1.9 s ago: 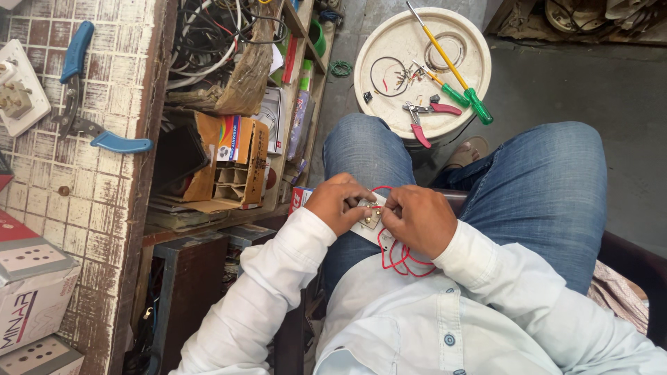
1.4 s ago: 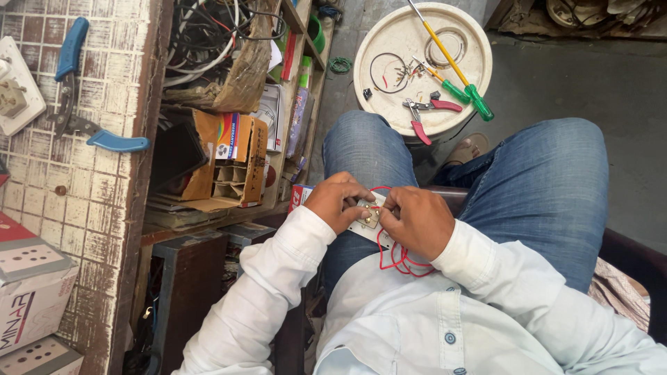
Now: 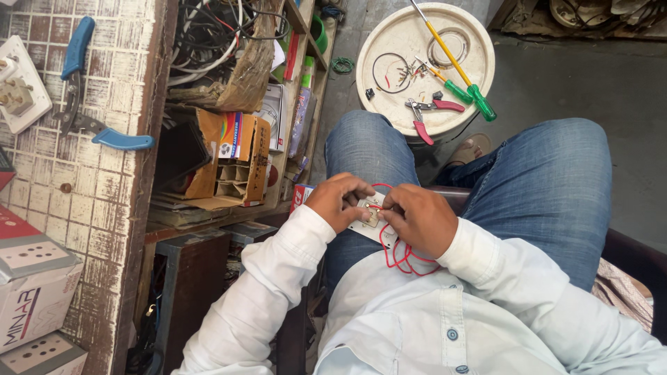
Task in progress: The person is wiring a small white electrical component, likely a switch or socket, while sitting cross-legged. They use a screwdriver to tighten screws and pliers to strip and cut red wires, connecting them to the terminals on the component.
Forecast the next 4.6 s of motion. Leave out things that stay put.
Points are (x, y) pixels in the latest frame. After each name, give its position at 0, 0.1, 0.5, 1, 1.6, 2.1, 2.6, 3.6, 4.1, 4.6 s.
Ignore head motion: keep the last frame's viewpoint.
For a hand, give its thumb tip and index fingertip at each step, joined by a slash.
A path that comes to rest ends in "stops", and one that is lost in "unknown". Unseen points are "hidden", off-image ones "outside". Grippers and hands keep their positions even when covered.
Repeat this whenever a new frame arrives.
white socket plate with yellow wire: (371, 218) (370, 218) (383, 217) (371, 212) (350, 187) (347, 188) (347, 188) (349, 190) (341, 175) (325, 158)
long red wire: (402, 253) (402, 253) (449, 206) (447, 150) (438, 201) (419, 224) (412, 223) (405, 222) (436, 200) (391, 223)
short yellow screwdriver with green handle: (450, 85) (450, 85) (450, 85) (436, 78) (402, 170) (367, 198) (367, 198) (400, 171) (350, 248) (398, 225)
left hand: (366, 216)/(369, 197) (368, 214)/(366, 205) (373, 216)/(373, 195) (362, 208)/(358, 185) (342, 188)/(341, 175) (340, 189)/(340, 179) (340, 191)/(341, 179) (339, 190)/(330, 167) (323, 175)/(322, 157) (313, 161)/(302, 138)
right hand: (383, 217)/(388, 210) (383, 216)/(389, 210) (469, 125)/(462, 117) (450, 94)/(451, 91) (442, 174)/(445, 161) (407, 194)/(408, 184) (393, 210)/(403, 186) (400, 202)/(404, 189) (386, 244)/(373, 239) (410, 215)/(398, 211)

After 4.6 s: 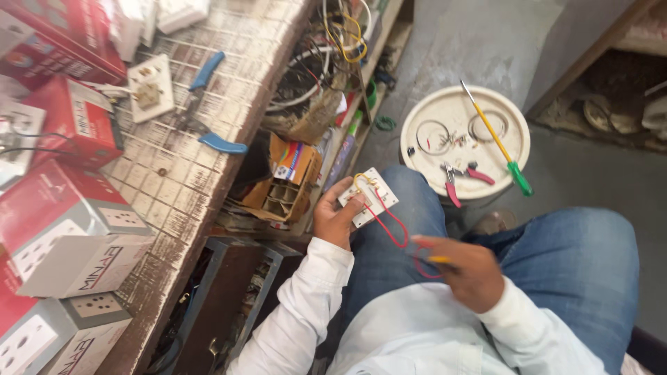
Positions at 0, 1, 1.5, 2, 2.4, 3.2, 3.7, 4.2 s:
white socket plate with yellow wire: (368, 197) outside (175, 50) stops
white socket plate: hidden hidden hidden (354, 53) (411, 247) (406, 240) stops
long red wire: (425, 265) (451, 240) (445, 237) (458, 239) (481, 235) (442, 254) (370, 271) (299, 266)
short yellow screwdriver with green handle: (442, 261) (477, 208) (476, 202) (505, 198) (546, 200) (485, 208) (497, 222) (467, 164)
left hand: (361, 197)/(352, 176) (163, 16)/(127, 17) outside (329, 4)/outside (414, 236)/(431, 237) (457, 221)/(457, 205) (276, 228)/(291, 219) (374, 250)/(381, 245)
right hand: (443, 261)/(434, 254) (461, 218)/(458, 216) (467, 213)/(458, 210) (500, 207)/(490, 197) (524, 212)/(526, 206) (461, 217)/(458, 208) (514, 202)/(488, 214) (463, 176)/(467, 168)

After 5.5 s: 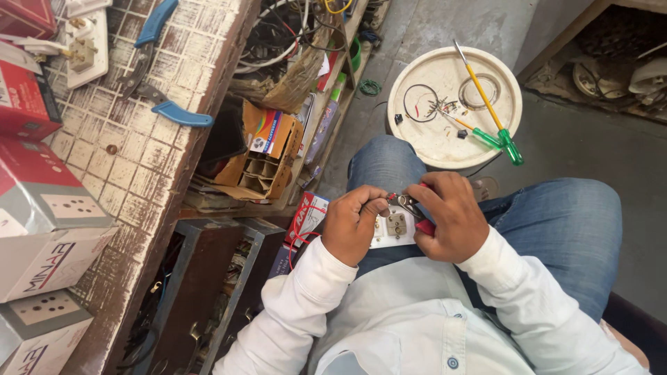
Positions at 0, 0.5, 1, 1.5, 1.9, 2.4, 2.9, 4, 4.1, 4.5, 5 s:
long red wire: (303, 237) (301, 241) (309, 244) (402, 262) (443, 235) (446, 217) (430, 215) (422, 190) (422, 191) (421, 190) (412, 191)
red-handled wire stripper pliers: (416, 213) (413, 214) (440, 145) (452, 144) stops
left hand: (382, 200)/(386, 200) (412, 212)/(378, 213) (392, 215)/(404, 214) (438, 284)/(436, 265) (436, 301)/(435, 284) (424, 277)/(434, 262) (394, 235)/(396, 229) (381, 236)/(383, 230) (382, 242)/(376, 231) (378, 239)/(385, 233) (378, 251)/(386, 228)
right hand: (423, 230)/(409, 191) (421, 237)/(410, 204) (433, 152)/(449, 120) (442, 297)/(442, 295) (449, 296)/(475, 294) (438, 276)/(470, 283) (429, 243)/(431, 235) (405, 229)/(402, 222) (405, 228)/(401, 222) (409, 230)/(400, 225) (402, 234)/(393, 231)

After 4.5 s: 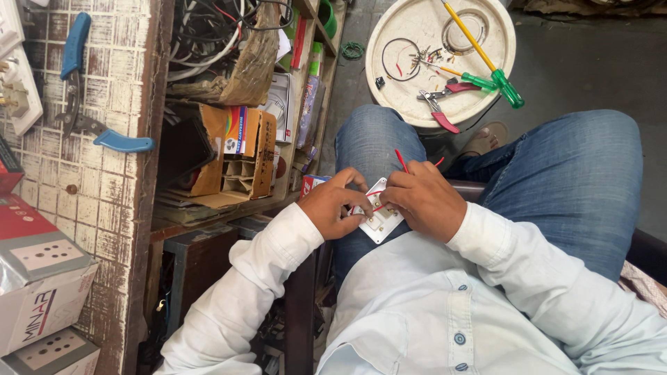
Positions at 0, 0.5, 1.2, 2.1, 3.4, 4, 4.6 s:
white socket plate: (379, 213) (376, 219) (376, 224) (363, 177) (363, 175) (374, 185) (360, 177)
long red wire: (400, 164) (392, 166) (400, 167) (383, 133) (394, 139) (387, 134) (360, 129)
short yellow screwdriver with green handle: (466, 77) (466, 77) (466, 77) (473, 72) (408, 196) (445, 73) (440, 71)
left hand: (363, 222)/(369, 215) (366, 234)/(370, 209) (362, 235)/(366, 227) (357, 197)/(361, 183) (357, 192)/(362, 180) (377, 175)/(370, 167) (363, 160)/(357, 158)
right hand: (394, 208)/(383, 204) (388, 213)/(377, 212) (386, 219)/(377, 205) (478, 81)/(486, 68) (422, 200)/(432, 195) (433, 115)/(439, 90) (442, 136)/(443, 75)

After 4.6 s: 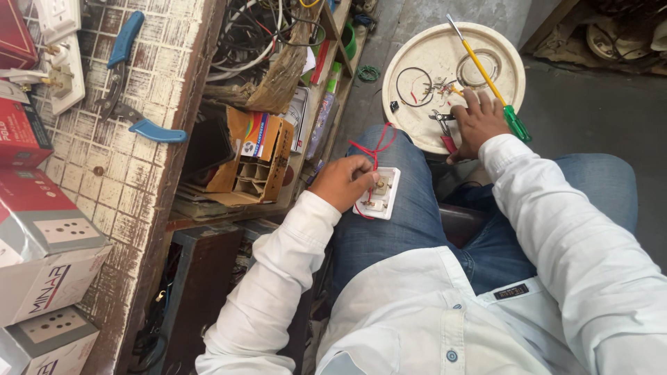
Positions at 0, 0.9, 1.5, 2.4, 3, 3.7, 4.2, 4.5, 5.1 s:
long red wire: (375, 149) (374, 143) (366, 138) (373, 143) (371, 142) (372, 141) (260, 221) (328, 238) (388, 219)
red-handled wire stripper pliers: (446, 127) (453, 116) (474, 137) (439, 195) (391, 181) (412, 176) (402, 199) (415, 204) (435, 210)
left hand: (375, 179)/(370, 176) (377, 167)/(372, 167) (370, 174)/(368, 159) (371, 168)/(371, 164) (374, 166)/(374, 160) (367, 163)/(365, 160) (191, 273)/(214, 276) (313, 220)/(332, 223) (392, 211)/(396, 193)
right hand: (448, 164)/(453, 108) (454, 120)/(459, 107) (473, 119)/(474, 105) (451, 219)/(423, 187) (418, 189)/(401, 170) (425, 191)/(405, 166) (421, 218)/(393, 179) (427, 219)/(402, 182) (445, 230)/(425, 186)

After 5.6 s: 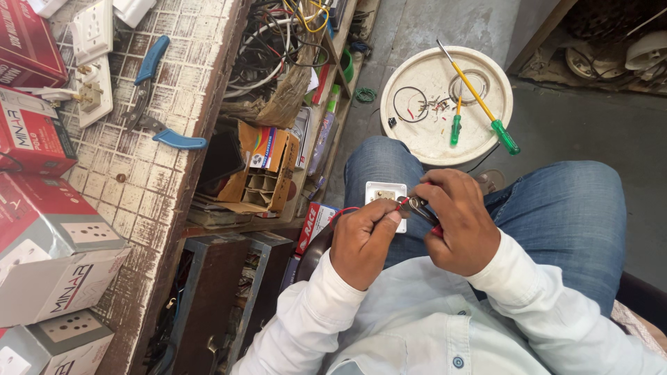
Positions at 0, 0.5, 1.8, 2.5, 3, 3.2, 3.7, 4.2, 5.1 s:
long red wire: (343, 214) (390, 213) (373, 210) (368, 212) (365, 216) (363, 223) (347, 219) (399, 219) (550, 221)
red-handled wire stripper pliers: (424, 213) (420, 214) (402, 211) (402, 212) (439, 149) (440, 130) (435, 139) stops
left hand: (394, 213)/(403, 213) (417, 223)/(389, 225) (384, 216)/(380, 207) (384, 216)/(379, 210) (378, 218)/(373, 215) (379, 219)/(365, 212) (412, 270)/(394, 222) (441, 264)/(454, 242) (455, 256)/(458, 246)
right hand: (437, 231)/(417, 192) (431, 230)/(422, 205) (422, 226)/(403, 197) (421, 229)/(408, 205) (441, 168)/(444, 140) (442, 149)/(443, 123) (430, 218)/(421, 211) (446, 226)/(440, 226) (455, 259)/(487, 261)

